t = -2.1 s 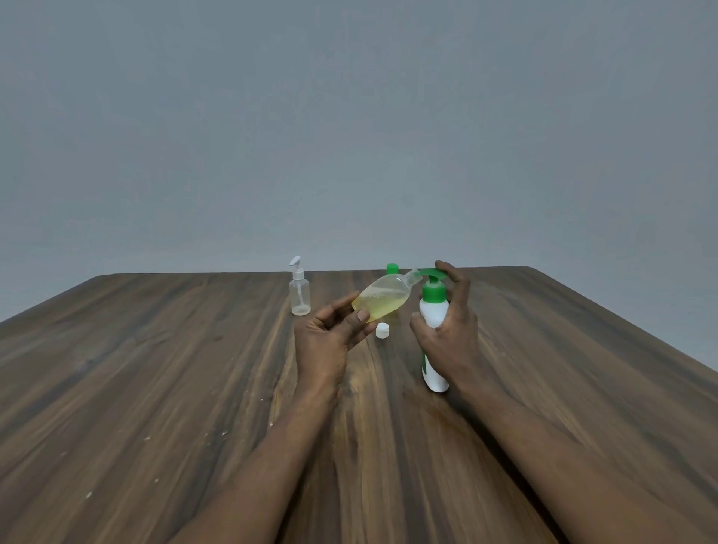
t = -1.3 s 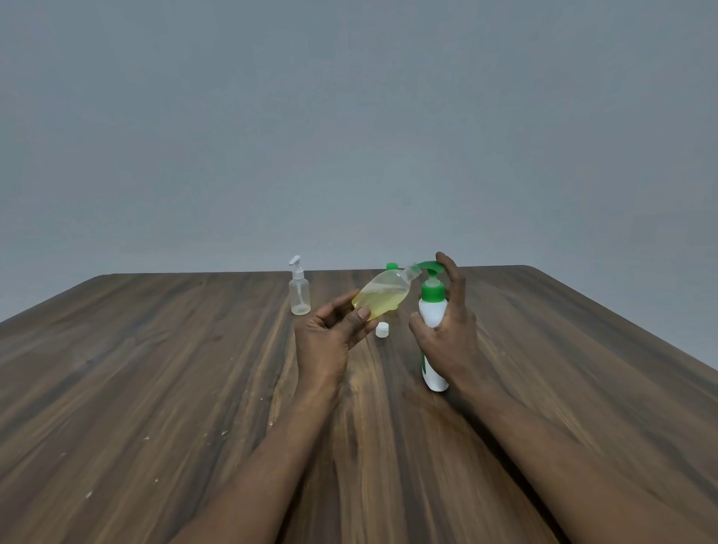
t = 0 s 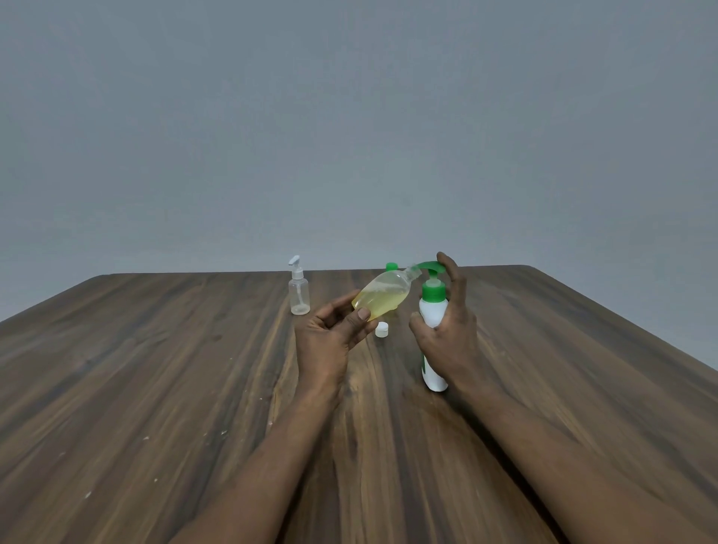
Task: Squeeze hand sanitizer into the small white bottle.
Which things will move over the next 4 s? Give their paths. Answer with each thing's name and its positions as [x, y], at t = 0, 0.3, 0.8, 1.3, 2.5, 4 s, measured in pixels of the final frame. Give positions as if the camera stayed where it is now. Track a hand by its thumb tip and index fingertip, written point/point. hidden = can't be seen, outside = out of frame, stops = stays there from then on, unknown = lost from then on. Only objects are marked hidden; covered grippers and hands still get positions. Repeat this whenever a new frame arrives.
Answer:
left hand: [367, 311]/[362, 292] [365, 314]/[360, 295] [364, 312]/[358, 293] [366, 311]/[360, 293] [366, 311]/[360, 292] [373, 319]/[367, 306]

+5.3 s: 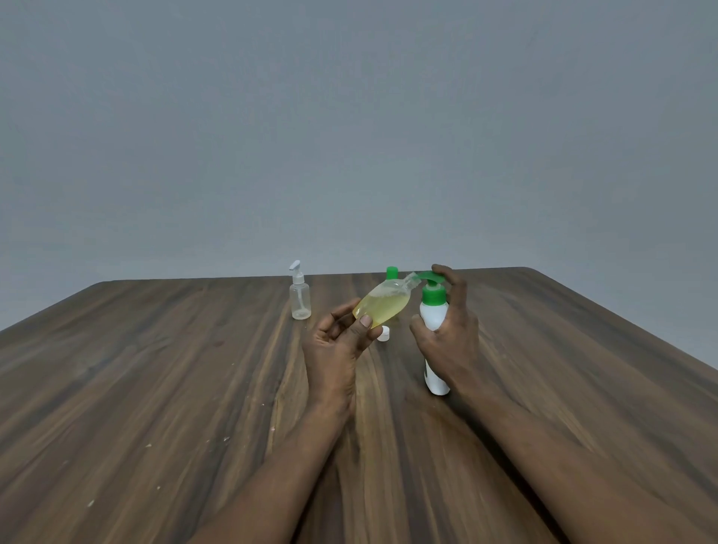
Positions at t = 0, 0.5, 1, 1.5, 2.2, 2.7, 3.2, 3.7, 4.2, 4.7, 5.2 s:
small clear oval bottle: [385, 302] [382, 300] [384, 300] [384, 303] [384, 302] [383, 301] [384, 300] [383, 301] [389, 305] [395, 313] [388, 307]
left hand: [369, 319]/[361, 303] [367, 317]/[360, 302] [367, 318]/[359, 303] [368, 321]/[361, 304] [368, 321]/[360, 306] [368, 321]/[359, 305] [367, 320]/[360, 305] [367, 322]/[360, 306] [380, 327]/[367, 303] [391, 337]/[384, 315] [378, 330]/[376, 304]

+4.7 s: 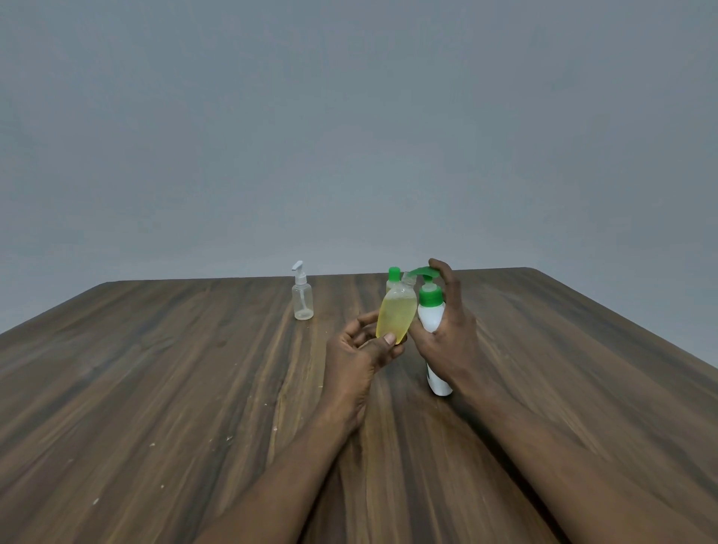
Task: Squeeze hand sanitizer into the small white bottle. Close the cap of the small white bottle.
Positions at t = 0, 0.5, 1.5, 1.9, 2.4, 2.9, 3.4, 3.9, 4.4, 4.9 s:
small clear oval bottle: [397, 313] [390, 307] [361, 306] [353, 305] [342, 313] [339, 332] stops
white and green sanitizer pump bottle: [435, 339] [437, 338] [460, 327] [474, 327] [490, 324] [482, 314] stops
small white cap: [386, 334] [386, 334] [386, 334] [386, 334] [386, 334] [382, 333] [342, 306] stops
left hand: [393, 337]/[385, 315] [380, 330]/[378, 304] [367, 329]/[360, 314] [363, 331]/[350, 318] [352, 341]/[343, 322] [349, 356]/[338, 337] stops
right hand: [410, 315]/[430, 262] [416, 315]/[431, 267] [439, 313]/[466, 270] [456, 317]/[470, 313] [477, 288]/[521, 262] [385, 332]/[375, 329] [351, 306]/[338, 298] [315, 295]/[355, 297] [343, 301]/[337, 301] [339, 310]/[338, 304]

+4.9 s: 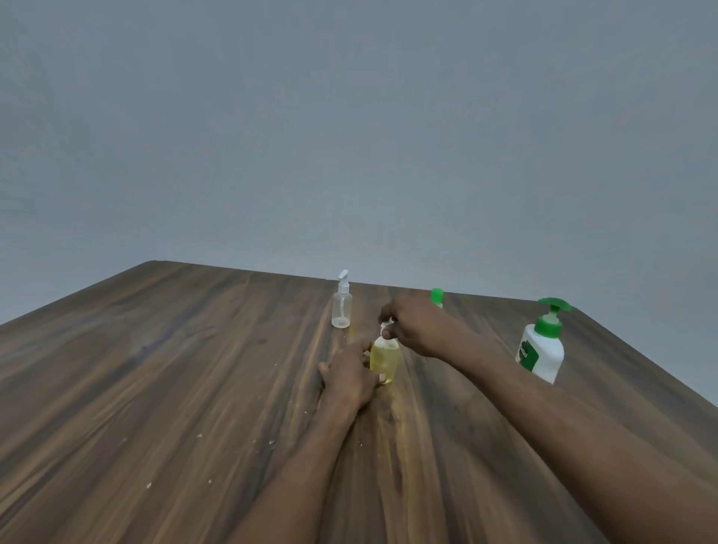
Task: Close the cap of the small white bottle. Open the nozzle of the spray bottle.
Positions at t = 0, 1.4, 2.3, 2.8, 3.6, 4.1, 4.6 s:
small clear oval bottle: [385, 358] [392, 310] stops
small white cap: [387, 330] [396, 288] stops
clear spray bottle with white nozzle: [341, 304] [341, 304] [341, 304] [340, 309] [403, 374] stops
left hand: [385, 375]/[381, 349] [370, 356]/[372, 371] [370, 361]/[368, 367] [360, 347]/[347, 342] [419, 385]/[401, 367] [419, 385]/[400, 365] [402, 379]/[403, 371]
right hand: [385, 329]/[382, 321] [402, 295]/[394, 285] [362, 273]/[357, 259] [335, 297]/[342, 285] [410, 355]/[407, 347] [413, 346]/[432, 316] [398, 346]/[412, 335]

